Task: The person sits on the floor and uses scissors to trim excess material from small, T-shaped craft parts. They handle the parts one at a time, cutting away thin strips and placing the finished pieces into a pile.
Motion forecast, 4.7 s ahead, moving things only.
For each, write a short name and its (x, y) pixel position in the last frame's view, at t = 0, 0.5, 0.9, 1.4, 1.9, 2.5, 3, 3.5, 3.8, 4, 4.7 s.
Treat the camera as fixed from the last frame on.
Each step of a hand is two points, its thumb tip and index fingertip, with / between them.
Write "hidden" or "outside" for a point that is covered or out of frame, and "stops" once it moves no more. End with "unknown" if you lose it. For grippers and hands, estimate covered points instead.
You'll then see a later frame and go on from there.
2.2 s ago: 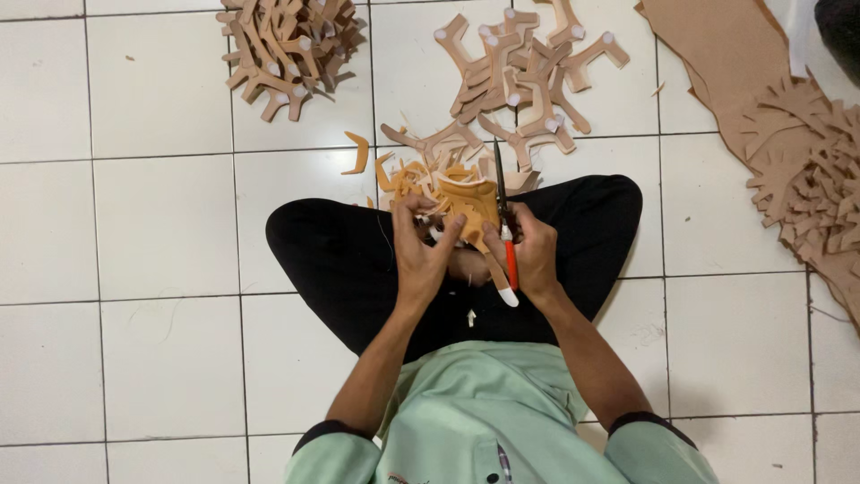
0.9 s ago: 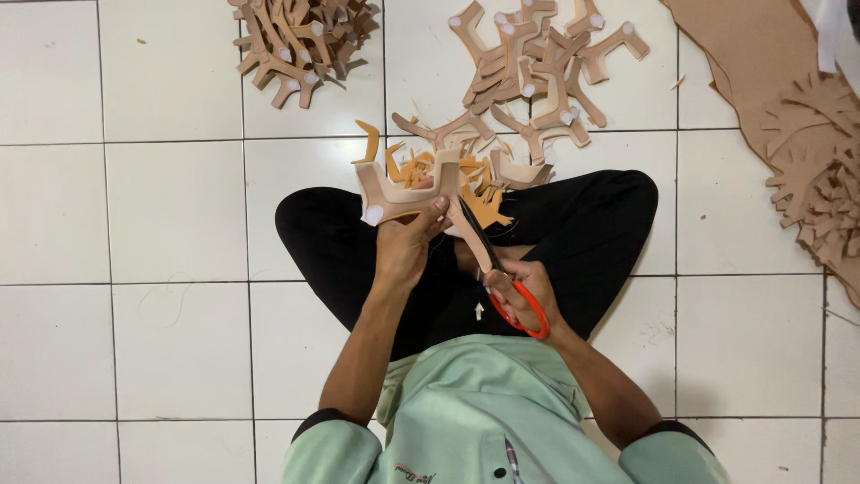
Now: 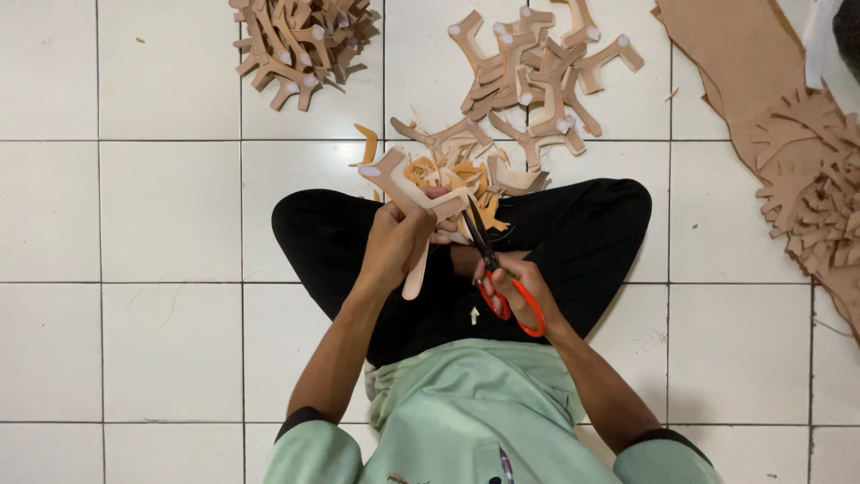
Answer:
orange-handled scissors: (493, 268) (507, 259) (499, 283) (497, 284) (499, 289) (498, 281) (499, 281) (496, 282) (501, 287) stops
tan branched craft part with white dot: (417, 204) (414, 178) (444, 199) (447, 201) (447, 194) (460, 215) (464, 229) (462, 230) (468, 234) stops
left hand: (427, 210)/(443, 195) (425, 202)/(424, 189) (445, 232)/(439, 201) (434, 220)/(435, 196) (437, 225)/(438, 190) (463, 229)/(458, 193) (463, 230)/(462, 207) (439, 210)/(432, 192) (442, 214)/(436, 191) (442, 214)/(433, 182) (437, 213)/(434, 201)
right hand: (500, 273)/(479, 279) (502, 263)/(494, 277) (488, 292)/(485, 291) (486, 294)/(492, 304) (497, 297)/(489, 305) (493, 282)/(488, 300) stops

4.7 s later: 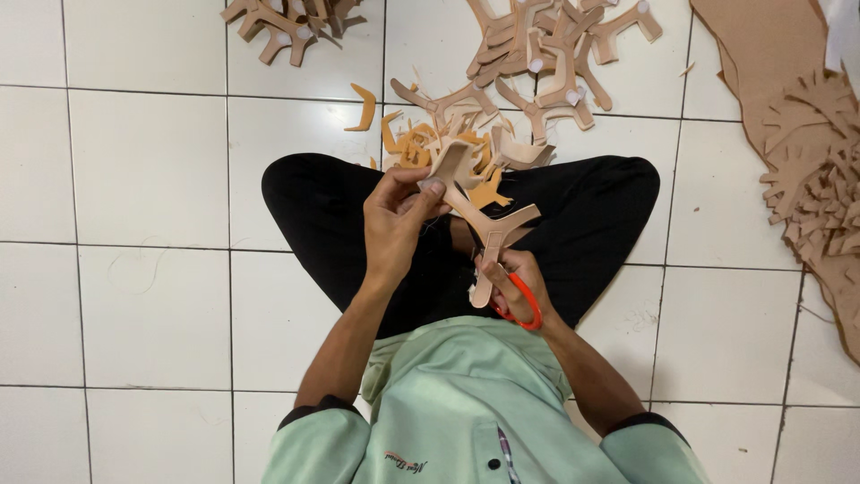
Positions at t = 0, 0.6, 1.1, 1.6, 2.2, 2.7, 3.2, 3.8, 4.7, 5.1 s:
orange-handled scissors: (497, 266) (502, 247) (510, 241) (521, 240) (518, 261) (507, 256) (529, 232) (541, 216) (515, 158) (474, 132)
tan branched craft part with white dot: (470, 212) (495, 212) (442, 205) (423, 183) (437, 198) (458, 212) (461, 214) outside outside outside
left hand: (435, 185)/(433, 173) (466, 205)/(464, 199) (441, 174)/(433, 177) (451, 177)/(442, 162) (456, 204)/(438, 183) (460, 198)/(453, 197) (466, 190)/(470, 164) (340, 65)/(324, 22) (436, 95)/(431, 87) (445, 96)/(452, 90)
right hand: (488, 262)/(479, 277) (497, 241)/(481, 258) (504, 248)/(490, 248) (514, 249)/(504, 250) (506, 278)/(514, 280) (506, 265)/(495, 274) (512, 240)/(514, 240) (529, 209)/(525, 230) (504, 144)/(495, 162) (463, 124)/(476, 87)

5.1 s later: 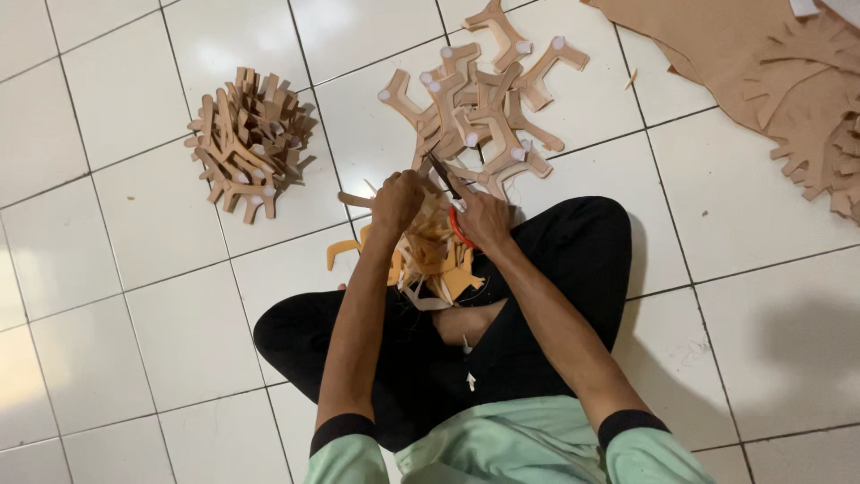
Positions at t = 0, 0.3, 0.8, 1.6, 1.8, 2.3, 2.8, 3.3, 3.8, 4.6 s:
orange-handled scissors: (458, 203) (455, 209) (457, 203) (455, 190) (477, 170) (480, 276) (504, 272) (568, 208) (525, 280) (534, 250)
tan branched craft part with white dot: (403, 202) (417, 205) (419, 219) (434, 221) (441, 231) (403, 250) (410, 291) (475, 247) (404, 284) (409, 274)
left hand: (421, 182)/(427, 173) (425, 172)/(419, 180) (416, 204)/(411, 200) (438, 211)/(436, 199) (437, 222)/(438, 207) (398, 227)/(391, 228) (422, 257)/(413, 246) (450, 257)/(446, 224) (439, 267)/(427, 243) (456, 293)/(451, 285)
right hand: (446, 199)/(446, 163) (457, 196)/(442, 162) (431, 202)/(445, 164) (434, 195)/(447, 179) (461, 175)/(476, 159) (475, 278)/(467, 282) (504, 283)/(489, 286) (528, 220)/(535, 193) (502, 298)/(526, 260) (513, 277)/(511, 253)

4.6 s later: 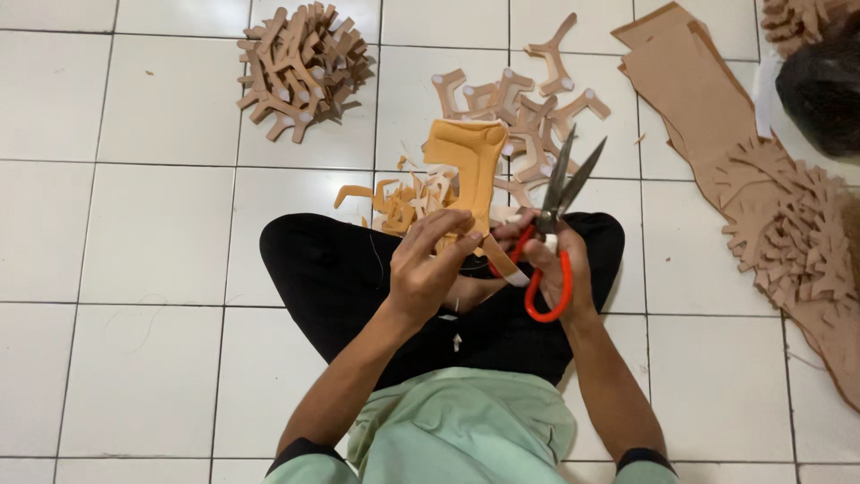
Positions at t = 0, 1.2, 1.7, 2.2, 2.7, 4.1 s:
orange-handled scissors: (547, 229) (499, 289) (550, 213) (527, 255) (551, 224) (506, 299)
tan branched craft part with white dot: (470, 181) (453, 177) (493, 232) (499, 254) (499, 274) (458, 277)
left hand: (469, 246)/(474, 231) (449, 199)/(449, 199) (479, 242)/(480, 241) (496, 222)/(494, 202) (477, 226)/(484, 223) (446, 232)/(451, 226)
right hand: (523, 247)/(521, 230) (521, 284)/(487, 303) (509, 219)/(525, 203) (499, 232)/(517, 221) (506, 236)/(520, 220) (524, 301)/(492, 309)

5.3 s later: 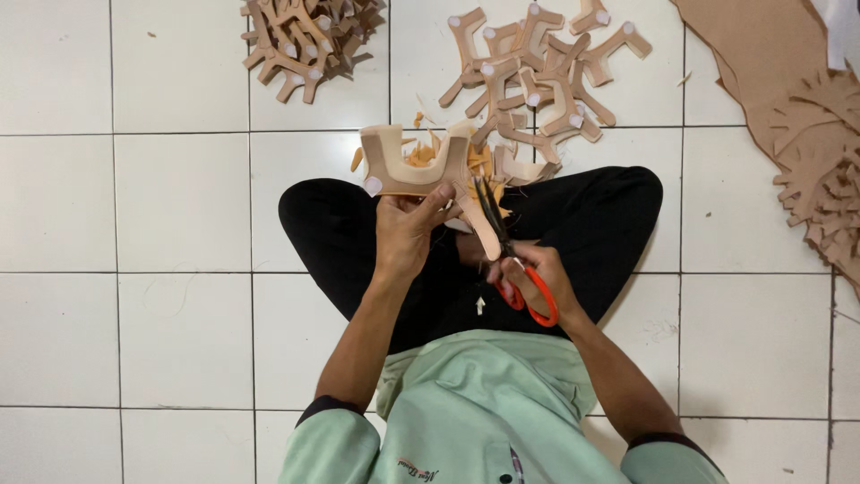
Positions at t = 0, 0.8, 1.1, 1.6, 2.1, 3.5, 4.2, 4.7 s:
orange-handled scissors: (509, 255) (496, 260) (506, 254) (509, 262) (523, 255) (509, 279) (506, 259) (508, 263)
tan branched craft part with white dot: (430, 181) (431, 204) (454, 218) (424, 199) (436, 156) (471, 176) (481, 184) (480, 200)
left hand: (444, 186)/(439, 172) (454, 204)/(451, 187) (475, 220)/(476, 211) (438, 211)/(458, 187) (434, 188)/(424, 152) (455, 204)/(462, 172) (480, 217)/(467, 168) (465, 187)/(465, 165)
right hand: (502, 259)/(492, 267) (499, 266)/(478, 266) (508, 247)/(485, 257) (511, 268)/(496, 275) (508, 263)/(503, 253) (507, 282)/(497, 294) (506, 262)/(493, 276) (508, 269)/(498, 282)

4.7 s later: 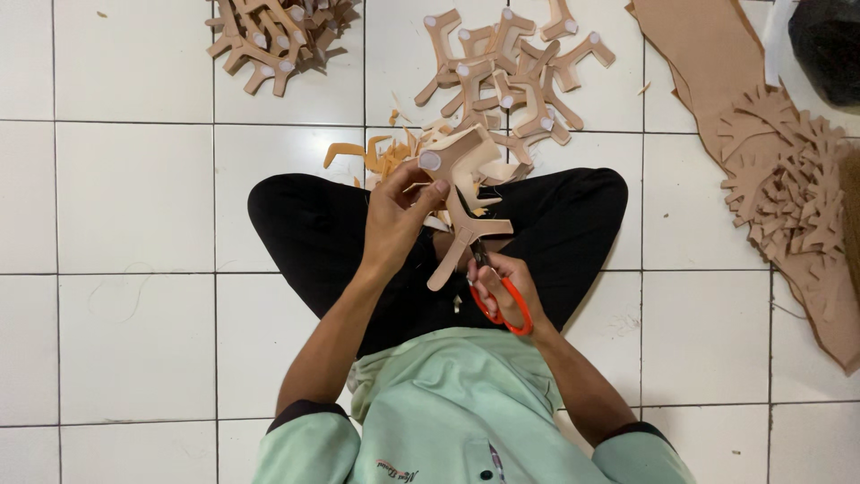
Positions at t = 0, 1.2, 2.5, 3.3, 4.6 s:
orange-handled scissors: (484, 262) (491, 258) (500, 248) (499, 273) (511, 238)
tan branched craft part with white dot: (457, 199) (491, 215) (421, 212) (427, 205) (257, 23)
left hand: (442, 185)/(442, 163) (462, 204)/(453, 199) (439, 191)/(433, 183) (435, 196)/(426, 195) (295, 71)/(289, 43)
right hand: (484, 268)/(473, 282) (494, 253)/(473, 270) (495, 255)/(489, 269) (489, 287)/(495, 293) (514, 233)/(498, 255)

